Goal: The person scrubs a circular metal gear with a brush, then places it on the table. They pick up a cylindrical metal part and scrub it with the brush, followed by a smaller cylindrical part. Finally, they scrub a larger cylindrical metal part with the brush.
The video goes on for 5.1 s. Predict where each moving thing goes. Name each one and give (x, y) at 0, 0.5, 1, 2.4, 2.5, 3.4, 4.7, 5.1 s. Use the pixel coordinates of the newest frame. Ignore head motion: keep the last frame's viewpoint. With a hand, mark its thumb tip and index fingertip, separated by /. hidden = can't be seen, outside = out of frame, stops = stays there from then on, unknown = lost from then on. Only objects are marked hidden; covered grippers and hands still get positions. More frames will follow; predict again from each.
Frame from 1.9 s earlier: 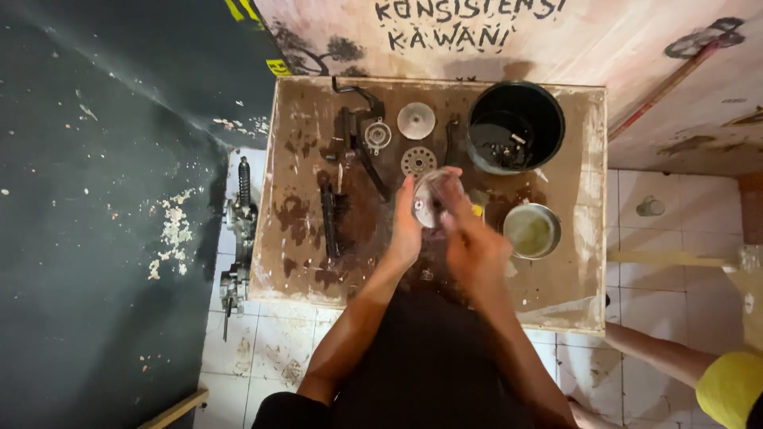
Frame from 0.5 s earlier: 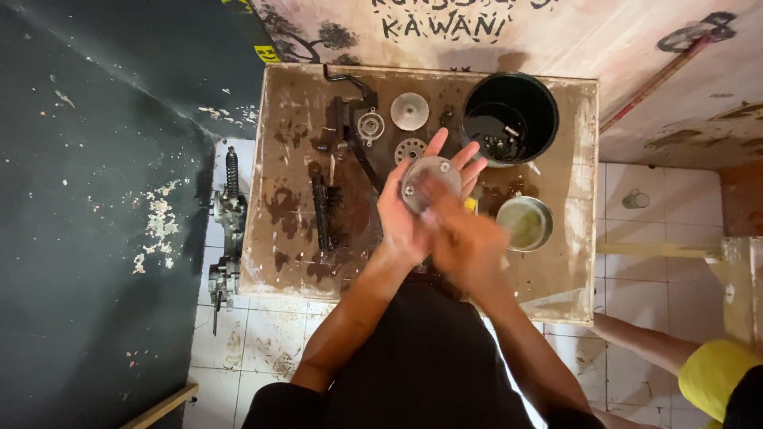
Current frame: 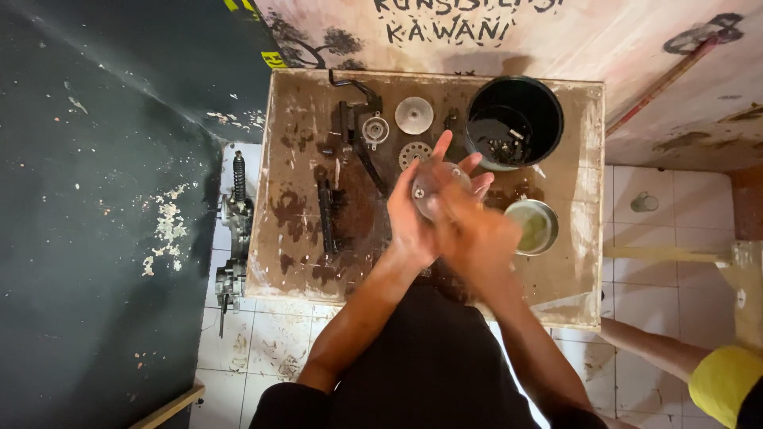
small round metal gear disc: (439, 189) (430, 186) (445, 177) (448, 187) (443, 190) (403, 191) hidden hidden
flat reddish-brown scrubbing brush: (447, 191) (445, 189) (472, 176) (443, 187) (428, 203) (453, 218) (449, 272) (451, 272)
left hand: (414, 160)/(449, 133) (408, 157)/(437, 126) (419, 161)/(450, 154) (409, 155)/(447, 132) (408, 156)/(444, 134) (399, 167)/(401, 152) (439, 178)/(431, 165) (440, 178)/(430, 171)
right hand: (435, 204)/(441, 198) (439, 218)/(445, 207) (463, 194)/(469, 160) (435, 207)/(437, 178) (426, 224)/(424, 208) (457, 231)/(454, 223) (472, 273)/(475, 272) (475, 271)/(476, 269)

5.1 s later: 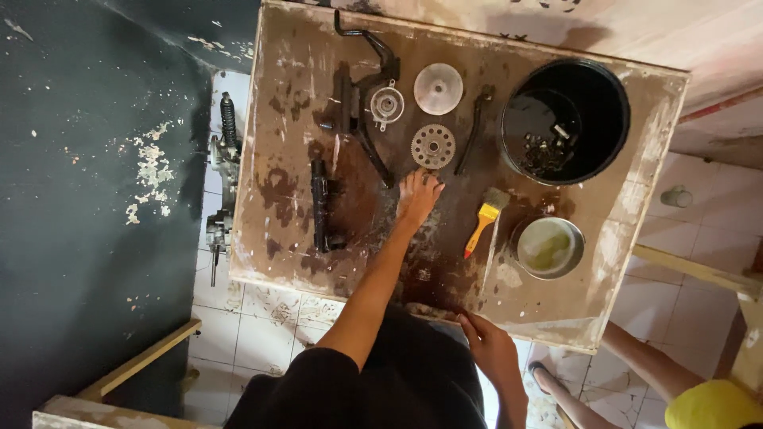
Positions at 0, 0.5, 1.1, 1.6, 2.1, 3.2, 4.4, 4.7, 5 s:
cylindrical metal housing with mounting tabs: (386, 104) (383, 122) (393, 132) (433, 202) (458, 256) (465, 270) (471, 293) stops
flat reddish-brown scrubbing brush: (435, 313) (433, 322) (448, 321) (485, 289) (465, 364) (438, 406) (454, 424) outside (484, 412)
left hand: (441, 186)/(432, 176) (409, 131)/(391, 110) (409, 131)/(380, 113) (396, 207)/(454, 201) (404, 314)/(470, 302) (406, 340)/(479, 330) outside/(487, 360) outside/(493, 367) outside/(493, 375)
right hand: (461, 320)/(463, 313) (456, 327)/(459, 325) (453, 326)/(456, 322) (480, 310)/(479, 272) (465, 385)/(457, 392) outside/(441, 427) outside outside (493, 428)/(486, 407)

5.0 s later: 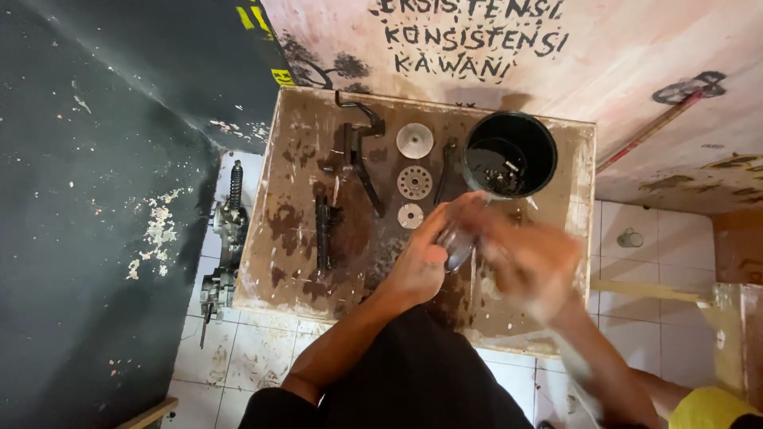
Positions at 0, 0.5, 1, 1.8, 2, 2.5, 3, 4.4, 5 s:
cylindrical metal housing with mounting tabs: (460, 236) (455, 240) (456, 231) (464, 222) (459, 217) (455, 221) (451, 217) (444, 214) (451, 217)
flat reddish-brown scrubbing brush: (475, 220) (457, 240) (456, 252) (449, 255) (450, 250) (457, 241) (451, 243) (465, 240) (482, 233)
left hand: (463, 233)/(477, 196) (485, 278)/(477, 193) (477, 284)/(470, 191) (419, 186)/(480, 179) (419, 185)/(475, 172) (421, 180)/(483, 168) (414, 178)/(475, 164) (414, 196)/(475, 176) (474, 252)/(478, 195)
right hand: (482, 233)/(475, 214) (491, 250)/(468, 253) (462, 273)/(461, 261) (456, 272)/(456, 269) (462, 278)/(456, 268) (463, 262)/(469, 255) (470, 279)/(458, 277) (455, 252)/(461, 232) (455, 283)/(464, 272)

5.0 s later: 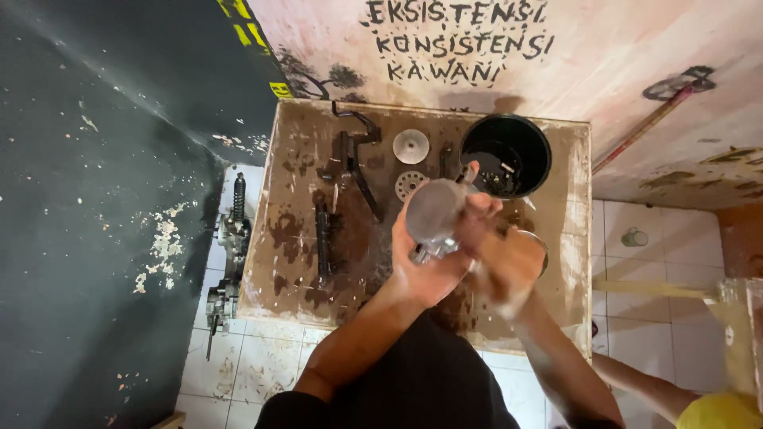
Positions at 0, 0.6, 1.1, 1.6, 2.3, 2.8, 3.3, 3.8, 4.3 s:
cylindrical metal housing with mounting tabs: (438, 213) (447, 215) (454, 234) (447, 241) (438, 225) (452, 219) (450, 228) (440, 223) (453, 218)
flat reddish-brown scrubbing brush: (473, 229) (446, 245) (468, 252) (459, 228) (442, 246) (443, 254) (462, 214) (461, 192) (449, 229)
left hand: (460, 246)/(463, 190) (406, 180)/(461, 169) (407, 220)/(467, 186) (458, 305)/(467, 193) (462, 267)/(444, 189) (466, 262)/(455, 179) (470, 258)/(459, 179) (463, 257)/(465, 186) (465, 256)/(459, 187)
right hand: (449, 279)/(457, 268) (442, 276)/(436, 251) (469, 267)/(467, 248) (469, 255)/(463, 227) (453, 259)/(447, 269) (441, 280)/(444, 264) (458, 241)/(456, 215) (473, 207)/(463, 186) (451, 244)/(451, 246)

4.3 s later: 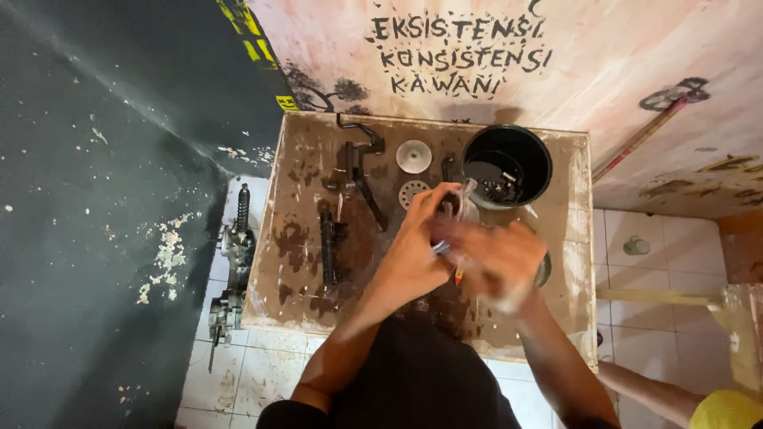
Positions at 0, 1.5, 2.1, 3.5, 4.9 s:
cylindrical metal housing with mounting tabs: (454, 222) (452, 245) (444, 239) (459, 221) (437, 217)
flat reddish-brown scrubbing brush: (451, 232) (472, 218) (462, 208) (452, 255) (442, 236)
left hand: (466, 259)/(460, 191) (466, 271)/(453, 196) (466, 259)/(443, 194) (468, 260)/(456, 183) (386, 188)/(445, 169)
right hand: (453, 247)/(452, 249) (478, 237)/(471, 218) (473, 228)/(463, 209) (458, 276)/(459, 259) (445, 260)/(451, 244)

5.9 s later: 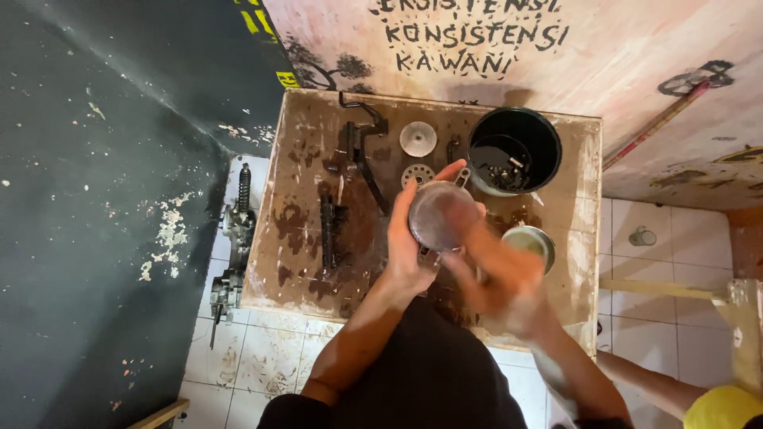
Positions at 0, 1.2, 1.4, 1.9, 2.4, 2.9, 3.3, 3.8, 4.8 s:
cylindrical metal housing with mounting tabs: (442, 216) (448, 216) (450, 211) (455, 211) (456, 210) (463, 211) (468, 219) (465, 216) (436, 203)
flat reddish-brown scrubbing brush: (457, 213) (453, 214) (461, 215) (473, 221) (470, 219) (476, 217) (482, 209) (456, 229) (431, 238)
left hand: (407, 178)/(463, 165) (416, 178)/(468, 163) (410, 175)/(463, 159) (412, 176)/(462, 151) (412, 173)/(468, 152) (425, 173)/(480, 157) (432, 177)/(491, 163) (400, 190)/(478, 160) (386, 167)/(463, 168)
right hand: (451, 254)/(461, 216) (476, 245)/(465, 221) (481, 251)/(463, 219) (475, 268)/(458, 228) (476, 252)/(467, 221) (481, 256)/(467, 225) (478, 252)/(484, 215) (470, 273)/(452, 233) (449, 265)/(434, 246)

